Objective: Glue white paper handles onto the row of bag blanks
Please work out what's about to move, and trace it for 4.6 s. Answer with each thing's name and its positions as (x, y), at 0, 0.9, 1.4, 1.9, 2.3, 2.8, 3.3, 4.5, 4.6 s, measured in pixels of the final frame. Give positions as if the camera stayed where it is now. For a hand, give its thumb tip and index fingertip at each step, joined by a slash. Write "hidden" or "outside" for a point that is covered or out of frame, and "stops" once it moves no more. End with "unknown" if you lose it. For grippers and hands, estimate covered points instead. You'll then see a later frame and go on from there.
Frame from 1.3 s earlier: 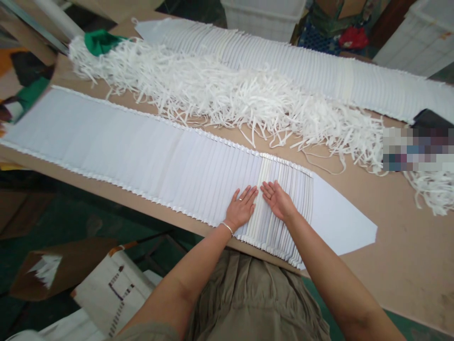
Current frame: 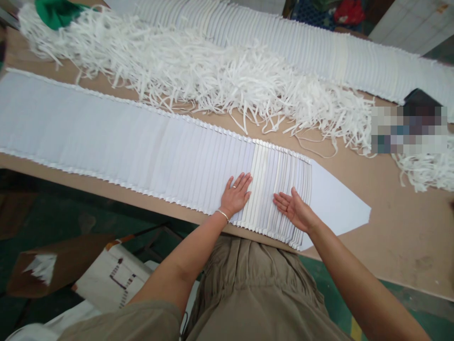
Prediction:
fanned batch of white bag blanks: (302, 198) (306, 201) (308, 202) (309, 202) (310, 201) (313, 202) (313, 203) (319, 206) (320, 206)
right hand: (288, 187)/(272, 190) (285, 174)/(271, 178) (284, 181)/(271, 185) (303, 180)/(288, 182) (310, 182)/(294, 184) (304, 180)/(289, 182) (307, 179)/(292, 182) (319, 181)/(303, 186) (317, 181)/(301, 184)

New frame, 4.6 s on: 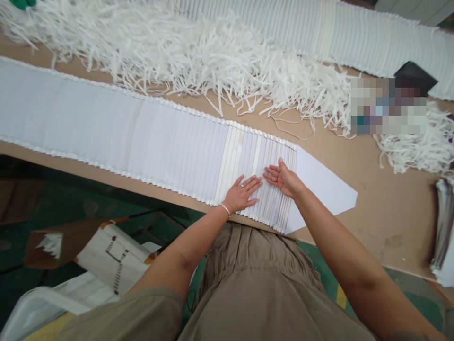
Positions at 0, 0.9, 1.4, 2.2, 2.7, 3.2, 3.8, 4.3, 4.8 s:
fanned batch of white bag blanks: (288, 188) (294, 188) (295, 188) (300, 188) (304, 192) (305, 191) (311, 193) stops
left hand: (257, 200)/(263, 184) (271, 205)/(278, 192) unknown
right hand: (284, 162)/(272, 166) (294, 163)/(281, 169) (299, 165)/(286, 172) (304, 185)/(308, 170) (326, 190)/(331, 175) (338, 194)/(344, 179) (308, 194)/(307, 177) (324, 194)/(327, 177) (302, 192)/(301, 176)

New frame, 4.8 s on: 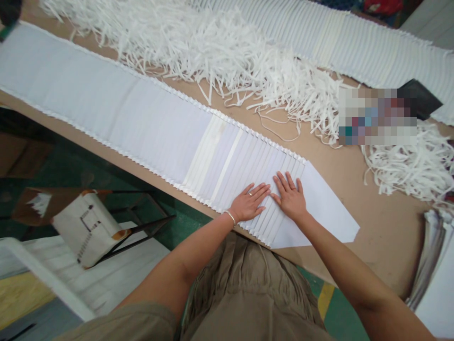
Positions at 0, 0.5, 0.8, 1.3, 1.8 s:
left hand: (265, 208)/(270, 192) (265, 208)/(271, 192) (241, 200)/(247, 185) (252, 224)/(260, 208) (266, 224)/(270, 209)
right hand: (273, 194)/(275, 178) (278, 197)/(281, 179) (300, 206)/(309, 189) (296, 229)/(312, 209) (295, 226)/(310, 207)

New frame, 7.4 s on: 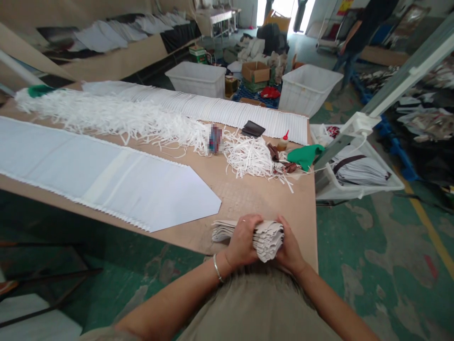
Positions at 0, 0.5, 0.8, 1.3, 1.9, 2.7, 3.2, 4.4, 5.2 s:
stack of white bag blanks: (252, 237) (255, 241) (253, 243) (255, 240) (257, 244) (258, 246) (253, 247) (263, 224) (265, 236)
left hand: (268, 242)/(261, 221) (262, 244)/(252, 227) (270, 260)/(261, 228) (276, 257)/(274, 227) (276, 267)/(272, 234) (276, 264)/(271, 238) (277, 268)/(274, 237) (260, 233)/(250, 215) (257, 235)/(253, 219)
right hand: (266, 243)/(279, 216) (274, 245)/(280, 225) (268, 252)/(277, 218) (266, 258)/(276, 212) (278, 230)/(270, 229) (280, 238)/(274, 235) (279, 239)/(271, 235) (280, 236)/(288, 222) unknown

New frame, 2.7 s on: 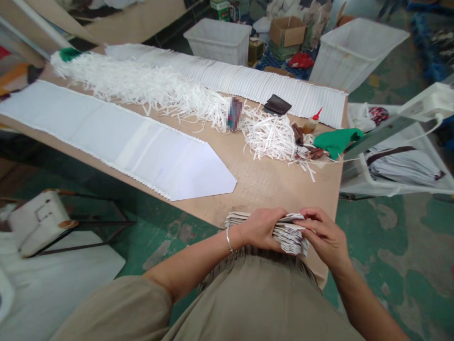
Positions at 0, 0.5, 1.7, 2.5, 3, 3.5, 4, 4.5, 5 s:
stack of white bag blanks: (273, 232) (267, 231) (278, 209) (279, 222) (281, 203) (280, 231) (273, 215) (273, 219) (271, 215)
left hand: (290, 252)/(287, 226) (291, 256)/(290, 225) (273, 217)/(265, 198) (271, 219)/(268, 203) (269, 218)/(263, 206) (260, 220)/(264, 208) unknown
right hand: (299, 229)/(293, 225) (298, 229)/(289, 224) (294, 224)/(304, 211) unknown

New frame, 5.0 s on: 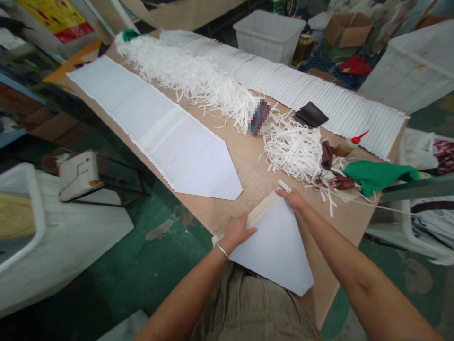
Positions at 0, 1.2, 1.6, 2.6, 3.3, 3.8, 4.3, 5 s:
stack of white bag blanks: (271, 241) (273, 229) (273, 230) (215, 183) (217, 184) (218, 184) (215, 183) (216, 187)
left hand: (253, 229)/(246, 222) (232, 235)/(228, 227) (236, 243)/(232, 231) (175, 187)/(183, 191) (182, 190)/(184, 195) (180, 189)/(184, 195) (181, 189)/(185, 195) (200, 186)/(199, 175)

